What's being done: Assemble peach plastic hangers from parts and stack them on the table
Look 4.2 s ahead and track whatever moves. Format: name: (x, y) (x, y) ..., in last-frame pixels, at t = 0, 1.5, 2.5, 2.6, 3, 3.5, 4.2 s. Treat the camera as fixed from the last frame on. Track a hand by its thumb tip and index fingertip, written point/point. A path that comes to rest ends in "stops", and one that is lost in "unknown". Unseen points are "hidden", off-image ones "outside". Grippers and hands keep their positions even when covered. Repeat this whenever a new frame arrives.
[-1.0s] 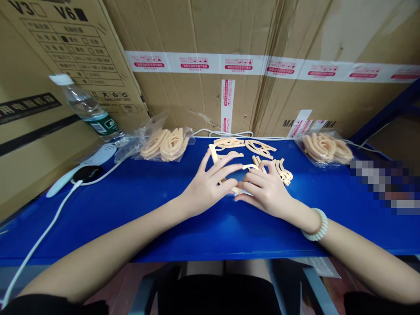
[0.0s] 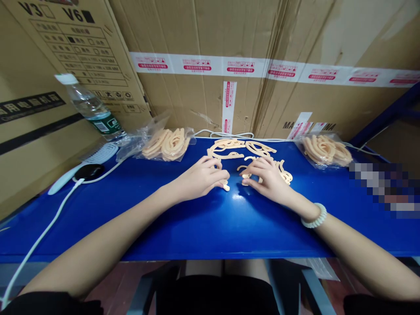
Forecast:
peach folding plastic hanger: (223, 152) (223, 152) (223, 152) (223, 152) (223, 152) (229, 149) (259, 169)
left hand: (224, 182)/(228, 184) (225, 185)/(224, 185) (221, 174)/(209, 179) (220, 171)/(211, 176) (215, 166)/(223, 154) (233, 156)/(229, 144) (258, 178)/(257, 161)
right hand: (242, 181)/(242, 178) (280, 187)/(274, 179) (276, 159)/(286, 164) (276, 157)/(285, 162) (285, 154)/(277, 154) (287, 151)/(278, 147) (254, 179)/(253, 177)

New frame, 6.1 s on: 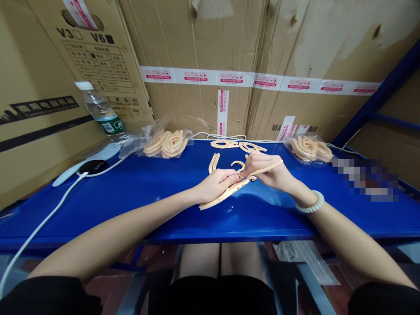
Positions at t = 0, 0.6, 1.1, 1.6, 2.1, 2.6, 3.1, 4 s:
peach folding plastic hanger: (230, 189) (223, 184) (221, 181) (225, 176) (205, 160) (201, 153) (220, 158) (229, 165)
small peach hanger clip: (269, 166) (274, 151) (271, 163) (271, 163) hidden hidden hidden hidden
peach curved hanger arm: hidden hidden hidden (249, 158) (254, 166) (252, 166) (253, 167) hidden
left hand: (242, 174)/(239, 186) (237, 164)/(239, 169) (228, 166)/(233, 162) (230, 161)/(229, 171) (206, 147)/(205, 156) (206, 158)/(204, 152) (221, 164)/(224, 150) (221, 169)/(229, 162)
right hand: (248, 174)/(243, 179) (270, 165)/(274, 165) (241, 187)/(234, 181) (232, 184)/(234, 187) (252, 163)/(249, 163) (250, 173)/(246, 175) (244, 172)/(236, 161) (243, 167)/(238, 163)

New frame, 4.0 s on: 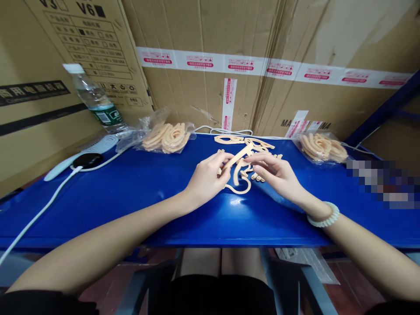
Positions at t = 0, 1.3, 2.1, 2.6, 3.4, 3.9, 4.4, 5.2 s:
peach folding plastic hanger: (236, 164) (217, 188) (226, 171) (235, 169) (216, 161) (215, 165) hidden hidden
peach hanger hook: hidden hidden hidden (257, 160) (256, 174) (246, 169) stops
left hand: (227, 169)/(236, 161) (232, 165)/(231, 166) (222, 148)/(218, 152) (233, 160)/(238, 144) (242, 178)/(234, 181) (217, 168)/(218, 170) (221, 178)/(225, 172) (225, 179)/(228, 177)
right hand: (253, 168)/(246, 162) (274, 149)/(270, 154) (254, 175)/(246, 159) (245, 184)/(245, 179) (245, 183)/(244, 178) (247, 172)/(243, 171) (268, 169)/(265, 155) (281, 177)/(275, 169)

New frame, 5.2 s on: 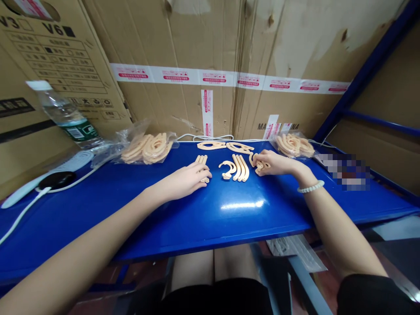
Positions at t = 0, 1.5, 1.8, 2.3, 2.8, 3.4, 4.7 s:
peach folding plastic hanger: (240, 148) (240, 148) (240, 147) (245, 143) (217, 161) (217, 175) (201, 182)
left hand: (207, 182)/(211, 179) (205, 181)/(209, 177) (204, 168)/(209, 163) (206, 161)/(211, 152) (207, 154)/(207, 155) (222, 160)/(224, 177) (216, 165)/(223, 172)
right hand: (260, 174)/(254, 168) (237, 166)/(233, 158) (245, 151)/(246, 146) (252, 138)/(251, 138) (238, 163)/(239, 165) (234, 164)/(235, 161) (268, 155)/(265, 154)

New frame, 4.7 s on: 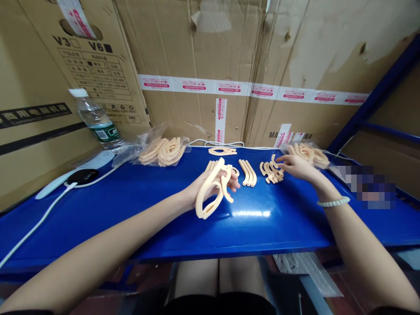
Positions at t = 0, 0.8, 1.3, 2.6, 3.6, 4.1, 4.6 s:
peach folding plastic hanger: (213, 189) (217, 183) (225, 182) (207, 163) (230, 175) (218, 194) (217, 196)
peach curved hanger arm: hidden (229, 170) (237, 169) (255, 169) (253, 170) stops
left hand: (229, 173)/(236, 180) (213, 155)/(228, 160) (227, 173)/(226, 180) (210, 159)/(210, 164) (226, 179)/(230, 169) (232, 186)/(226, 187) (227, 177)/(223, 180)
right hand: (279, 165)/(275, 164) (235, 200)/(229, 201) (236, 194)/(235, 198) (266, 178)/(258, 182) (249, 171)/(251, 165) (239, 182)/(238, 192) (245, 182)/(245, 190)

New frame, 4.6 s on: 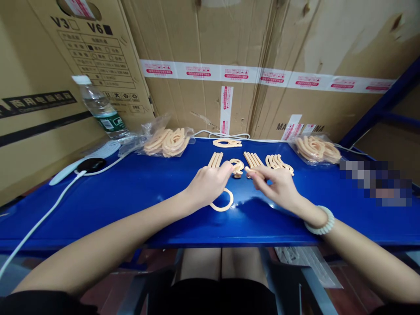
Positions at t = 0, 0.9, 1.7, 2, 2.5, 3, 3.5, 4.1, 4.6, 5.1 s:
peach folding plastic hanger: (222, 188) (220, 166) (221, 154) (213, 158) (209, 166) hidden hidden hidden hidden hidden
peach folding plastic hanger: (227, 143) (227, 143) (227, 143) (227, 143) (227, 143) (227, 143) (227, 143) (230, 143) (236, 139) (265, 144)
peach hanger hook: hidden hidden (247, 158) (241, 169) (237, 167) (236, 168) (235, 164) stops
left hand: (232, 170)/(228, 173) (214, 146)/(212, 152) (232, 172)/(233, 170) (229, 175)/(227, 179) (207, 171)/(208, 175) (216, 181)/(220, 170) (225, 175)/(227, 166) (230, 148)/(231, 139) (239, 142)/(236, 142) (267, 149)/(261, 148)
right hand: (251, 175)/(251, 183) (269, 158)/(258, 148) (232, 181)/(236, 174) (230, 188)/(233, 182) (237, 169)/(232, 170) (235, 178)/(232, 169) (235, 172)/(232, 164) (265, 147)/(260, 145) (273, 143)/(268, 143) (272, 138)/(255, 147)

